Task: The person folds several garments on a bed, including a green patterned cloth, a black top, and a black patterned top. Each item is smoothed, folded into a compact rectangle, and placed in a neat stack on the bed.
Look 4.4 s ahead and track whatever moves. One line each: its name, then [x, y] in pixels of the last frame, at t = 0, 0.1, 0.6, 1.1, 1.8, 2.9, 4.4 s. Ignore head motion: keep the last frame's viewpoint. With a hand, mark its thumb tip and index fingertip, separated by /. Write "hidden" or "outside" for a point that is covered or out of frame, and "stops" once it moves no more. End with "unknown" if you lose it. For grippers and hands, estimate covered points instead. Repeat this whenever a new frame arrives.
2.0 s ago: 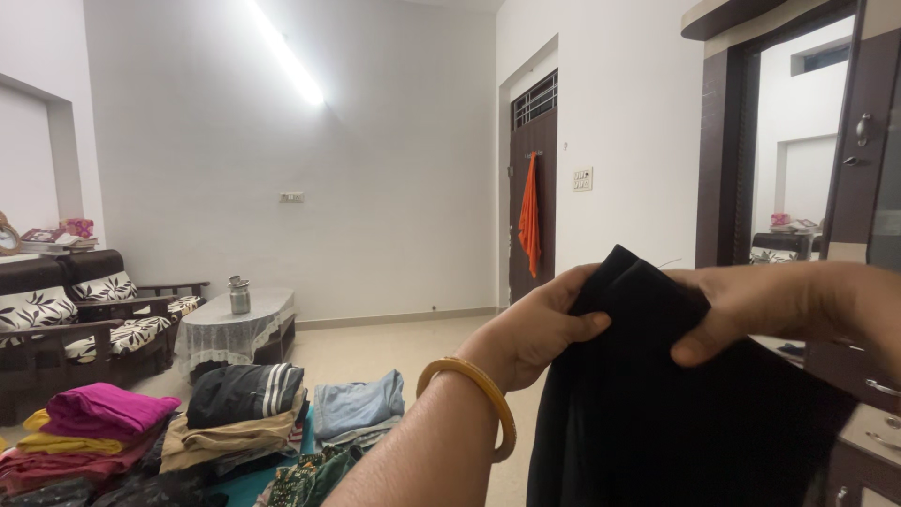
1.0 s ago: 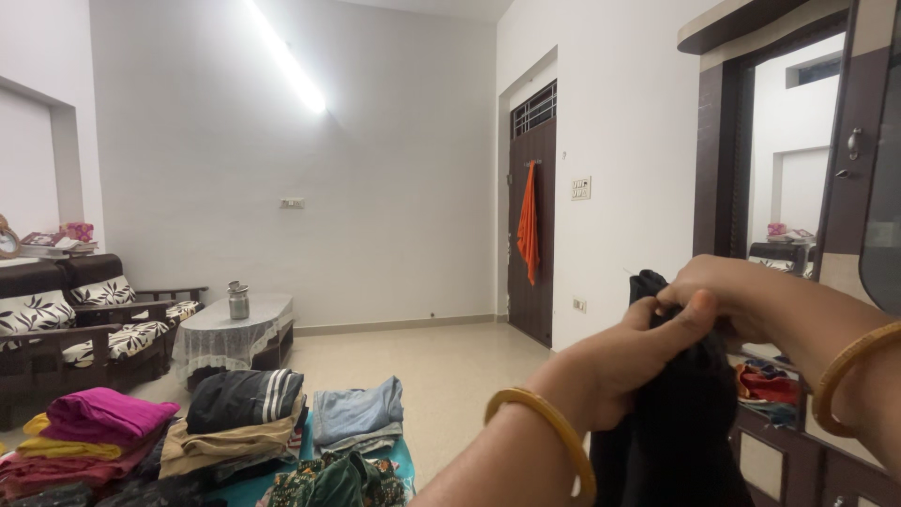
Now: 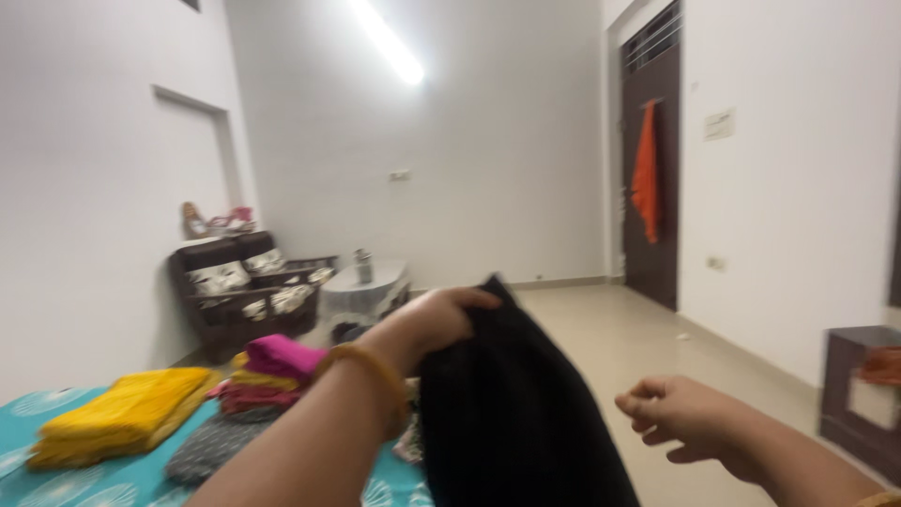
plain black garment: [514, 415] [445, 435] outside outside outside outside outside
left hand: [460, 341]/[494, 313] [386, 372]/[418, 345] outside/[344, 505] outside/[264, 495] outside outside [282, 495]/[283, 488]
right hand: [620, 399]/[627, 415] [594, 437]/[603, 447] outside outside outside outside outside

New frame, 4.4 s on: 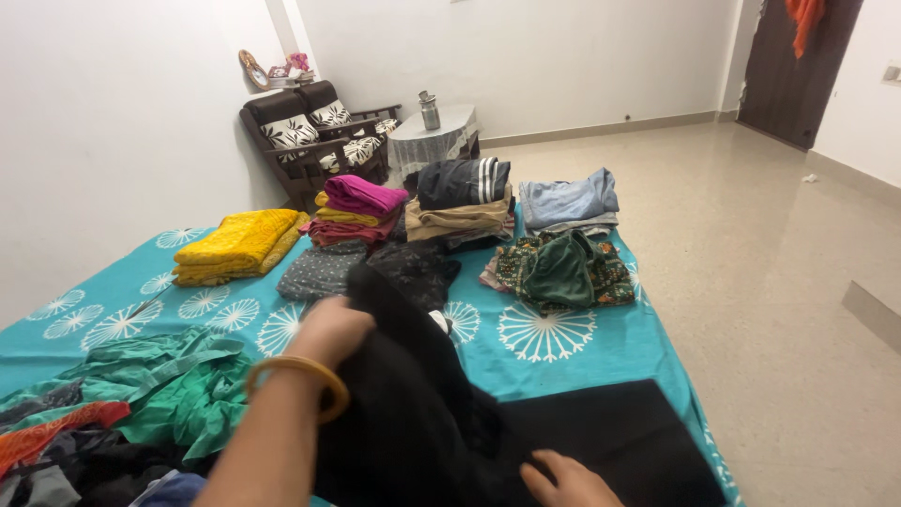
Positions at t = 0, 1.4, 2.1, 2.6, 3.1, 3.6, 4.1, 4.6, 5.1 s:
plain black garment: [486, 437] [567, 441] [600, 442] [600, 442] [600, 460] [589, 388] [567, 299] [584, 250] [609, 257]
left hand: [370, 322]/[369, 318] [548, 476]/[520, 425] [565, 434]/[553, 394] [532, 426]/[482, 390] [519, 441]/[490, 452] [549, 368]/[508, 371] [541, 252]/[489, 281] [581, 199]/[543, 205] [552, 190]/[547, 191]
right hand: [528, 474]/[544, 452] [635, 456]/[660, 448] [567, 438]/[579, 399] [691, 452]/[728, 442] [584, 465]/[605, 415] [603, 447]/[630, 389] [589, 345]/[634, 276] [582, 252]/[605, 211] [638, 173]/[646, 163]

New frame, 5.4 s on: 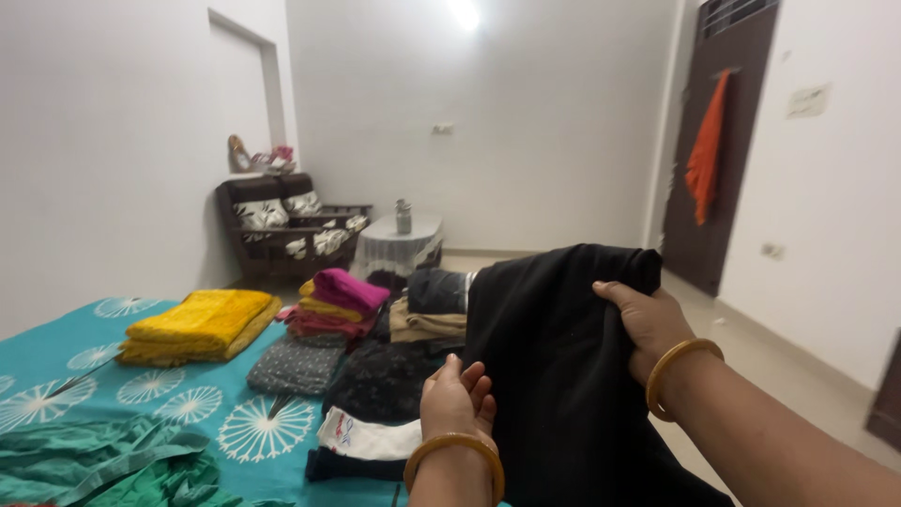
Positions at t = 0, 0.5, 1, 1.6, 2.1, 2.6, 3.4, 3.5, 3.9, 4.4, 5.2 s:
plain black garment: [563, 373] [501, 336] [498, 292] [513, 278] [462, 320] [444, 337] stops
left hand: [451, 363]/[466, 363] [475, 270]/[458, 251] [375, 282]/[359, 291] [394, 281]/[393, 298] [412, 298]/[409, 309] [426, 300]/[419, 297] [426, 322]/[418, 309] [426, 323]/[418, 310] [426, 323]/[418, 309] [421, 336]/[414, 330] [368, 328]/[350, 309]
right hand: [598, 283]/[599, 288] [502, 268]/[501, 268] [505, 199]/[512, 211] [504, 205]/[519, 205] [421, 314]/[427, 299] [422, 336]/[422, 320] [428, 321]/[443, 298] [427, 324]/[443, 300] [430, 321]/[444, 301] [440, 340]/[448, 328] [420, 278]/[425, 274]

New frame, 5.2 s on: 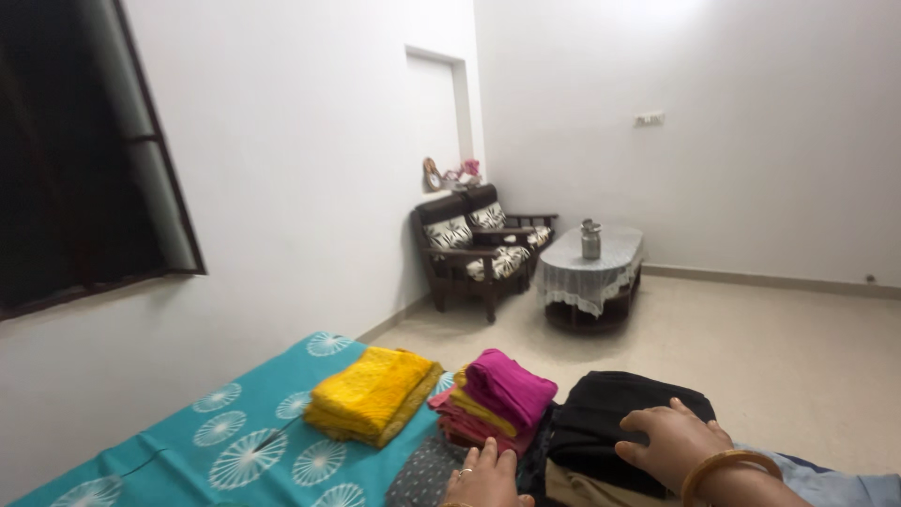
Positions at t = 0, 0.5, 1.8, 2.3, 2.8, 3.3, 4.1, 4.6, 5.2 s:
left hand: [528, 505]/[507, 452] outside outside outside outside unknown
right hand: [620, 452]/[628, 430] outside outside outside unknown

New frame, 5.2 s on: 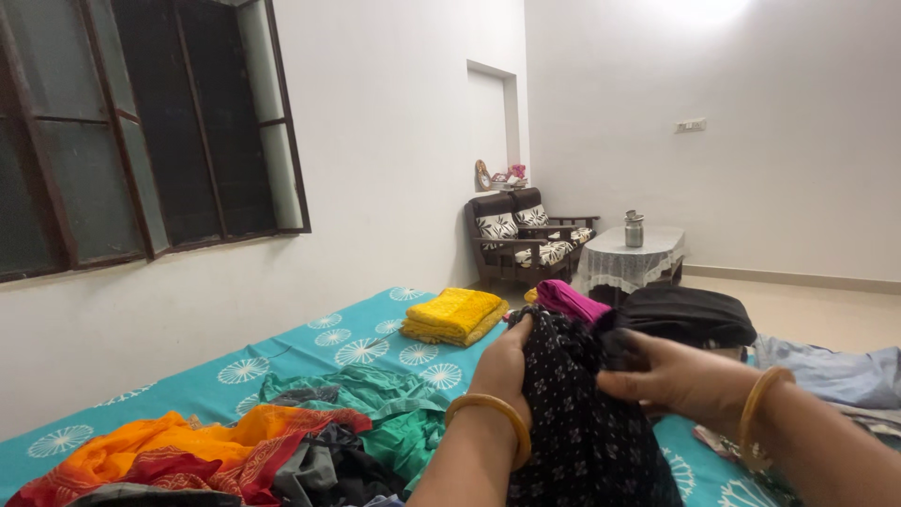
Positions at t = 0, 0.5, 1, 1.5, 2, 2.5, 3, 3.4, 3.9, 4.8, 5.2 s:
black patterned shirt: [584, 415] [582, 424] [605, 392] [611, 394] [606, 426] [578, 394] [647, 380] [637, 420] [583, 430] [604, 420] [566, 434]
left hand: [524, 314]/[548, 317] [497, 353]/[480, 359] [579, 426]/[570, 411] [638, 422]/[600, 405] [576, 334]/[594, 340] [511, 274]/[538, 266] [647, 366]/[616, 367] [599, 313]/[609, 307] [574, 272]/[533, 308] [604, 308]/[562, 301] [558, 266]/[517, 287]
right hand: [595, 369]/[604, 358] [628, 327]/[650, 364] [661, 272]/[647, 290] [664, 260]/[637, 271] [596, 335]/[603, 337] [605, 396]/[602, 400] [697, 254]/[674, 262] [640, 304]/[640, 313] [583, 379]/[592, 369] [628, 337]/[632, 359] [582, 367]/[602, 318]

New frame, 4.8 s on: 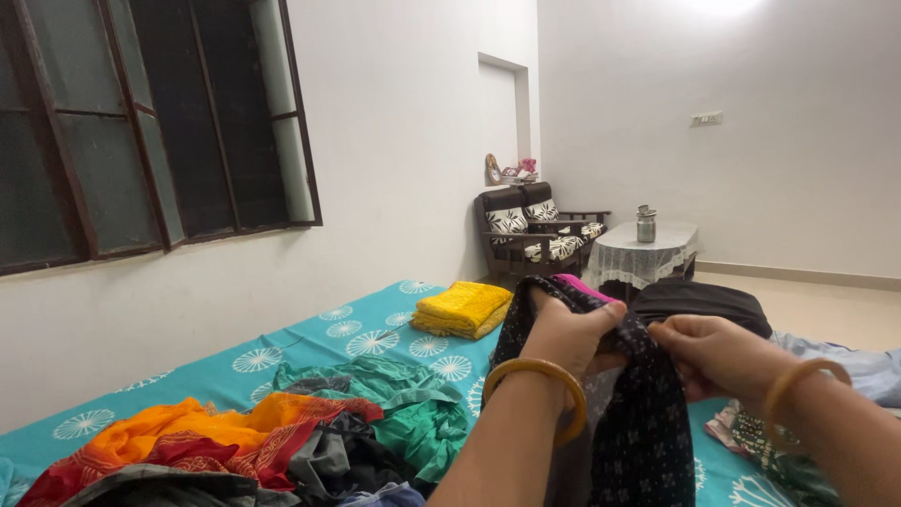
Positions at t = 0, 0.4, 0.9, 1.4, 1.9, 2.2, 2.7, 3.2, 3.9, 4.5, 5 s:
black patterned shirt: [626, 415] [589, 428] [624, 413] [611, 412] [631, 419] [640, 423] [622, 394] [661, 376] [636, 425] [686, 422] [626, 434]
left hand: [624, 302]/[579, 295] [577, 259]/[533, 281] [584, 270]/[518, 292] [513, 276]/[482, 274] [510, 326]/[508, 319] [492, 349]/[488, 346] [509, 288]/[516, 269] [536, 249]/[531, 229] [575, 315]/[558, 307] [670, 396]/[672, 355] [623, 328]/[627, 325]
right hand: [646, 332]/[650, 355] [599, 362]/[620, 313] [650, 326]/[653, 300] [684, 385]/[670, 356] [749, 348]/[740, 344] [779, 312]/[777, 319] [766, 271]/[764, 255] [783, 265]/[775, 257] [725, 320]/[710, 337] [716, 297]/[687, 306] [674, 342]/[670, 333]

